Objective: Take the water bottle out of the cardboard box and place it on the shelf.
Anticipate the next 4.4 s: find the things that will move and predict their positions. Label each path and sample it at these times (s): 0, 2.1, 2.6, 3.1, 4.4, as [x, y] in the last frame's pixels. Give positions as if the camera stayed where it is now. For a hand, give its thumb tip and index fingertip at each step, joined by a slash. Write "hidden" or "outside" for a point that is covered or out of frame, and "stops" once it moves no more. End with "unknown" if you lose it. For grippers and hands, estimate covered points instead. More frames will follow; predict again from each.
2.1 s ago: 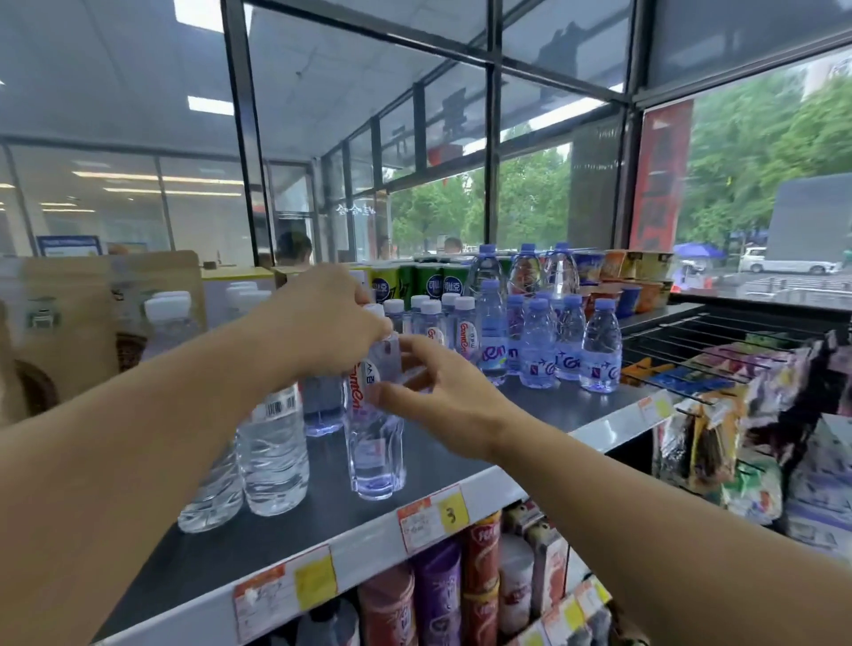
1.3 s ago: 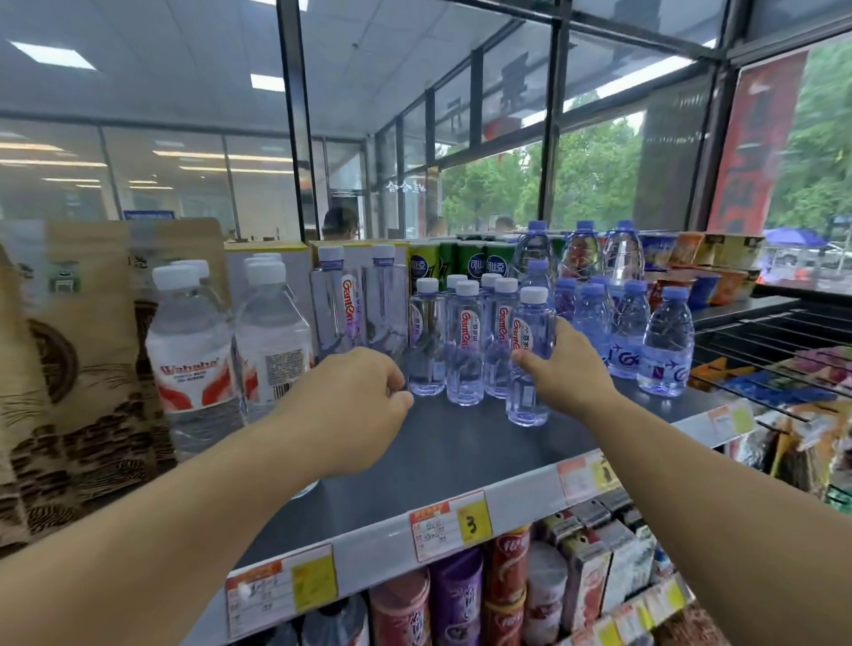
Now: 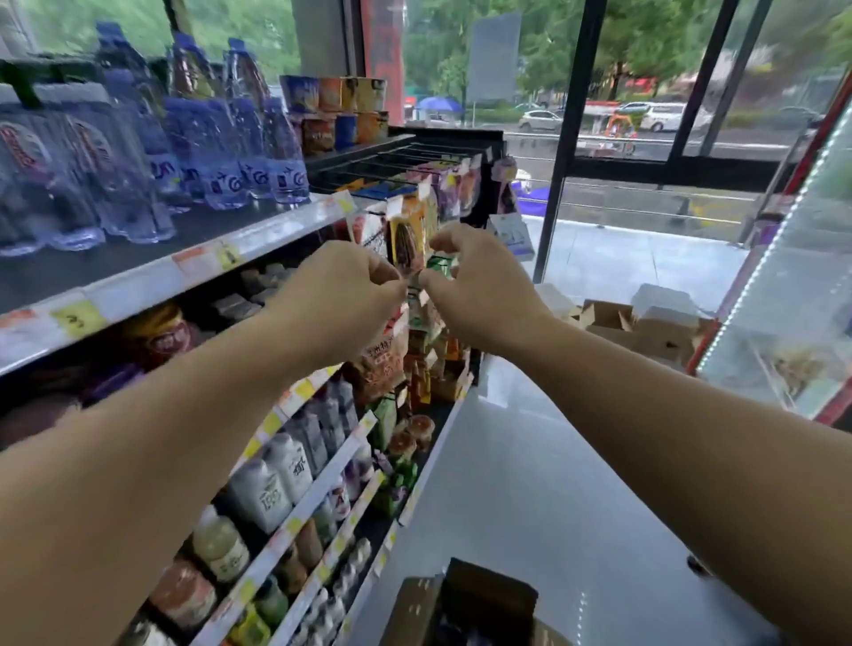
blue-capped Ganten water bottle: hidden [448, 630] [444, 642] outside [489, 625]
left hand: [407, 274]/[403, 299] outside unknown
right hand: [423, 266]/[429, 237] [451, 630]/[450, 611] [449, 635]/[443, 612] [450, 626]/[446, 615] [493, 602]/[497, 597]

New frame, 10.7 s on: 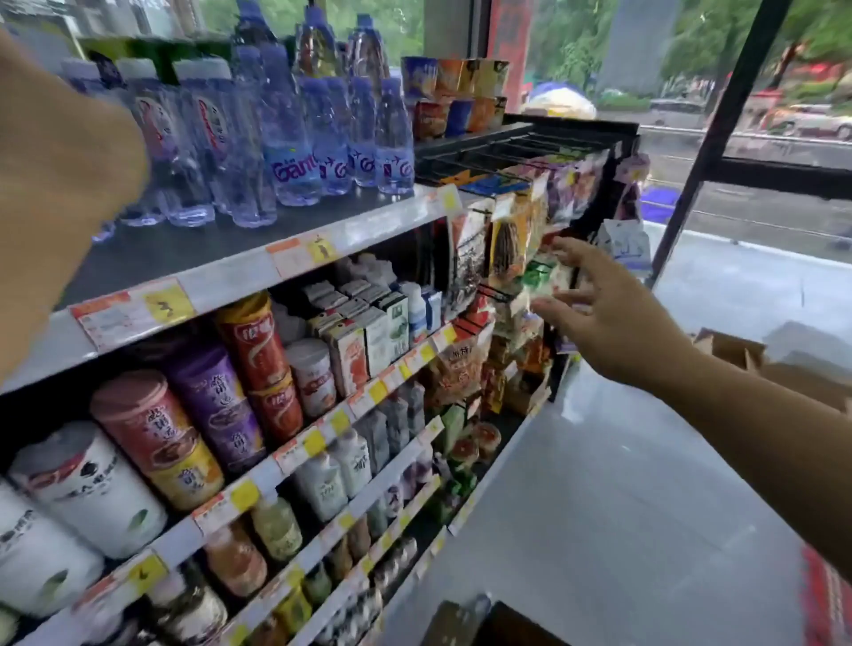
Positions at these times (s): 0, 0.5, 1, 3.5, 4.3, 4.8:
left hand: [38, 52]/[15, 23] [518, 406]/[505, 420] [557, 486]/[546, 498] unknown
right hand: [531, 298]/[549, 233] [551, 379]/[556, 341] [561, 472]/[576, 441] unknown

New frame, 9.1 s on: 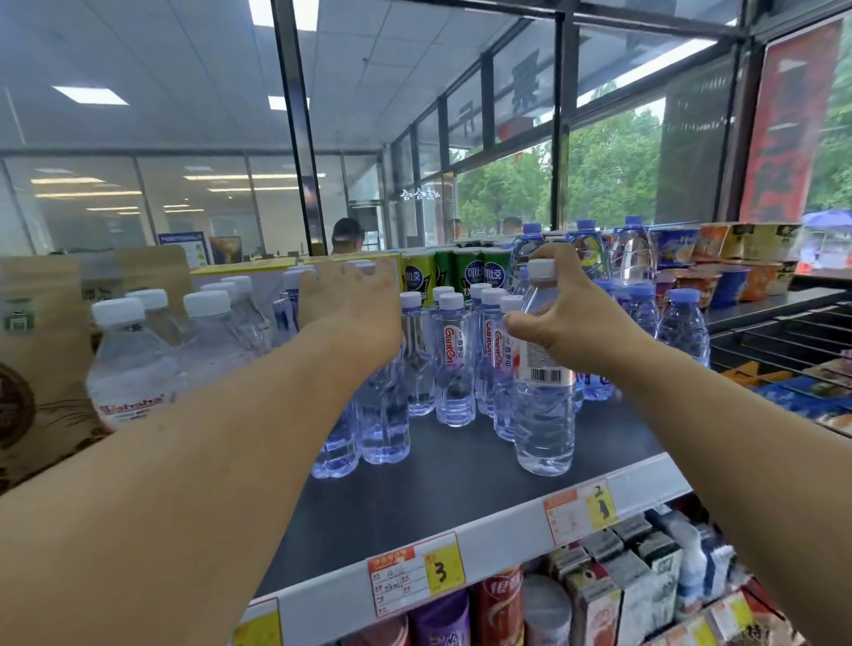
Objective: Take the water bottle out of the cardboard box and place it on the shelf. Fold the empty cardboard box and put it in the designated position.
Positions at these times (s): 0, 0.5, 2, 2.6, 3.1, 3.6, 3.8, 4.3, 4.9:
tall white-capped Ganten water bottle: [381, 373] [379, 361] [357, 369] [357, 369] [357, 369] hidden hidden hidden hidden
red-and-white label Wahaha water bottle: [545, 369] [548, 368] [122, 472] [87, 471] [31, 503] stops
left hand: [372, 317]/[377, 260] [401, 359]/[396, 270] [142, 467]/[109, 357] [113, 451]/[23, 357] [432, 624]/[429, 495] unknown
right hand: [504, 315]/[529, 264] [509, 314]/[533, 263] [67, 408]/[138, 337] [191, 472]/[180, 429] [467, 588]/[470, 529] unknown

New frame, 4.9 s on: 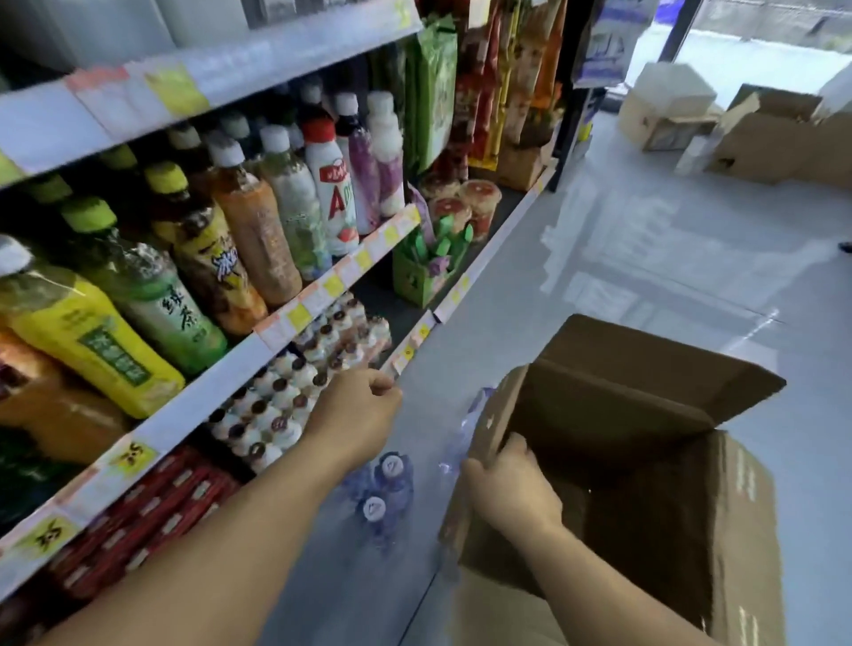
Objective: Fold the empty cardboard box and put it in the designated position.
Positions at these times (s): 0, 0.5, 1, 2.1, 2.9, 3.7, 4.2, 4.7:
open brown cardboard box: [619, 499] [695, 472] [662, 453] [662, 453] hidden hidden hidden hidden
tall white-capped Ganten water bottle: [357, 485] [357, 485] [357, 485] outside hidden hidden hidden hidden
tall white-capped Ganten water bottle: [393, 478] [393, 478] [393, 478] outside hidden hidden hidden hidden
left hand: [396, 391]/[394, 409] [388, 399]/[385, 413] [338, 460]/[350, 423] outside unknown
right hand: [470, 455]/[499, 447] [619, 429]/[636, 418] [421, 461]/[404, 414] outside unknown

